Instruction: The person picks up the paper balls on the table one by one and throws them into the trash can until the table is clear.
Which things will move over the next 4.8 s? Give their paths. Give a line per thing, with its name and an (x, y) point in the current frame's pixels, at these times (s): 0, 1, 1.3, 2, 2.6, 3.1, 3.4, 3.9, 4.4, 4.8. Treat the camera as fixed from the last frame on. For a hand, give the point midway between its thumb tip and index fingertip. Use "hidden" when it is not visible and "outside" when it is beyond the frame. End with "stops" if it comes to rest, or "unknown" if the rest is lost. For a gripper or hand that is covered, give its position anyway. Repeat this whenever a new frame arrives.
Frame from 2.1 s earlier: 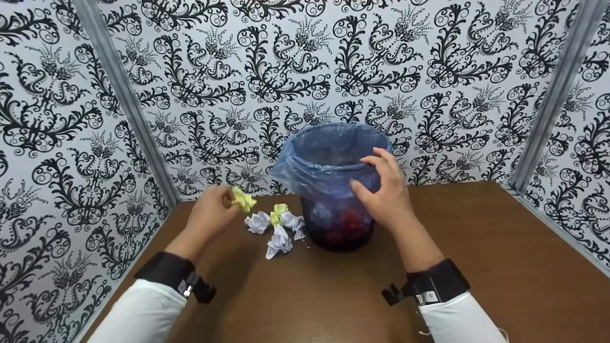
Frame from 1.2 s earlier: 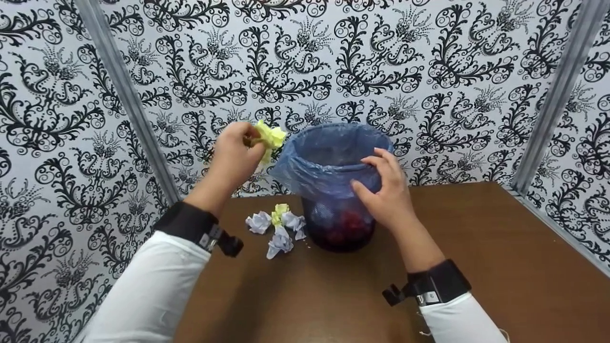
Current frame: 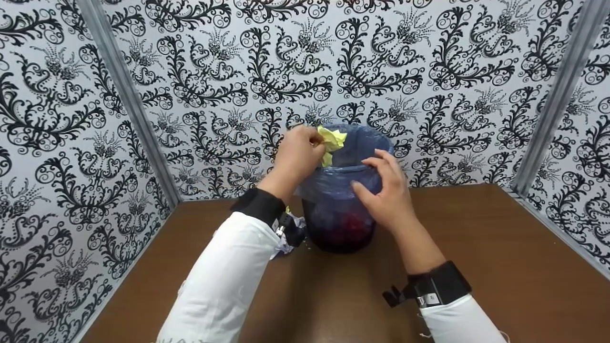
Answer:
white crumpled paper ball: (283, 248) (283, 248) (283, 248) (285, 240) (284, 243) (277, 234) (267, 218) (268, 167) (302, 142) (328, 140)
left hand: (325, 148) (292, 163) (285, 192) (286, 241) (284, 247) (277, 238) (270, 219) (270, 169) (303, 142) (331, 139)

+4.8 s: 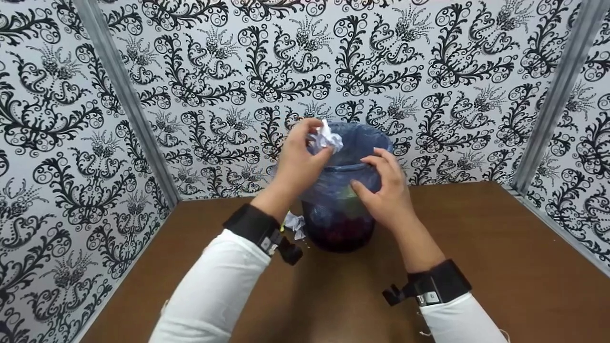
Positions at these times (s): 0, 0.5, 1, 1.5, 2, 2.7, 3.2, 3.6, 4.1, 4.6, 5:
left hand: (329, 138) (337, 143) (338, 146) (300, 150) (286, 201) (301, 229) (300, 228) (295, 229) (292, 234) (286, 235) (285, 234)

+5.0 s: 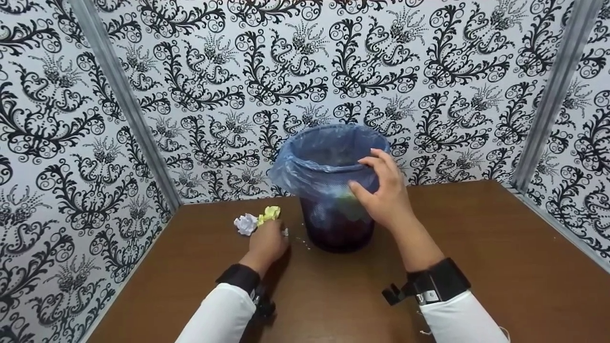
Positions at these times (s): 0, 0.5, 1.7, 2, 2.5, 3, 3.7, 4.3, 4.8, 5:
white crumpled paper ball: (285, 232) (275, 228) (283, 129) (308, 136) (315, 138) (344, 162) stops
left hand: (285, 236) (280, 234) (293, 139) (315, 145) (322, 147) (313, 146) (255, 196) (255, 226) (249, 233) (248, 235)

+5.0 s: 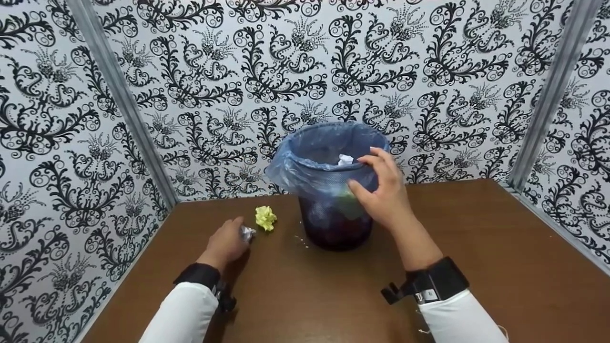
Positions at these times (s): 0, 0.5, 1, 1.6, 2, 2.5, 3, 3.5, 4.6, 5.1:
white crumpled paper ball: (248, 233) (246, 223) (251, 182) (300, 136) (318, 142) (323, 144) hidden hidden hidden hidden
left hand: (246, 232) (250, 228) (260, 186) (309, 138) (326, 145) (329, 144) (328, 142) (327, 145) (328, 146) (286, 146)

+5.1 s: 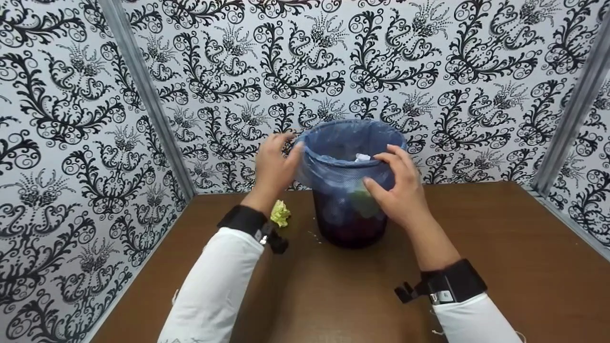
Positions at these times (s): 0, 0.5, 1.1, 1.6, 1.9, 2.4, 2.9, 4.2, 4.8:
yellow crumpled paper ball: (280, 213) (280, 213) (278, 212) (276, 211) (276, 212) (284, 222) (283, 231) (272, 173) (298, 128)
left hand: (302, 142) (278, 194) (283, 227) (281, 227) (280, 226) (283, 224) (286, 237) (279, 185) (308, 136)

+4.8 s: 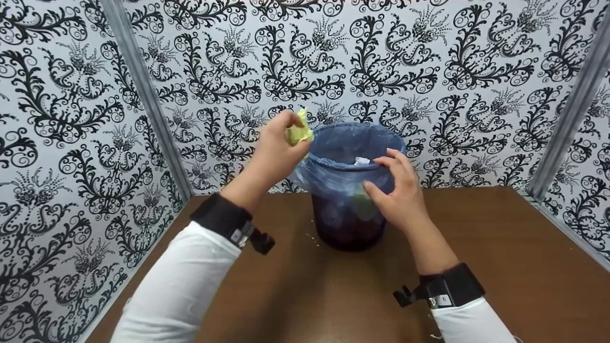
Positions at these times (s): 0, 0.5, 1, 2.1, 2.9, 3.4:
yellow crumpled paper ball: (299, 130) (322, 126) (330, 139) (339, 157) stops
left hand: (309, 138) (329, 138) (338, 148) stops

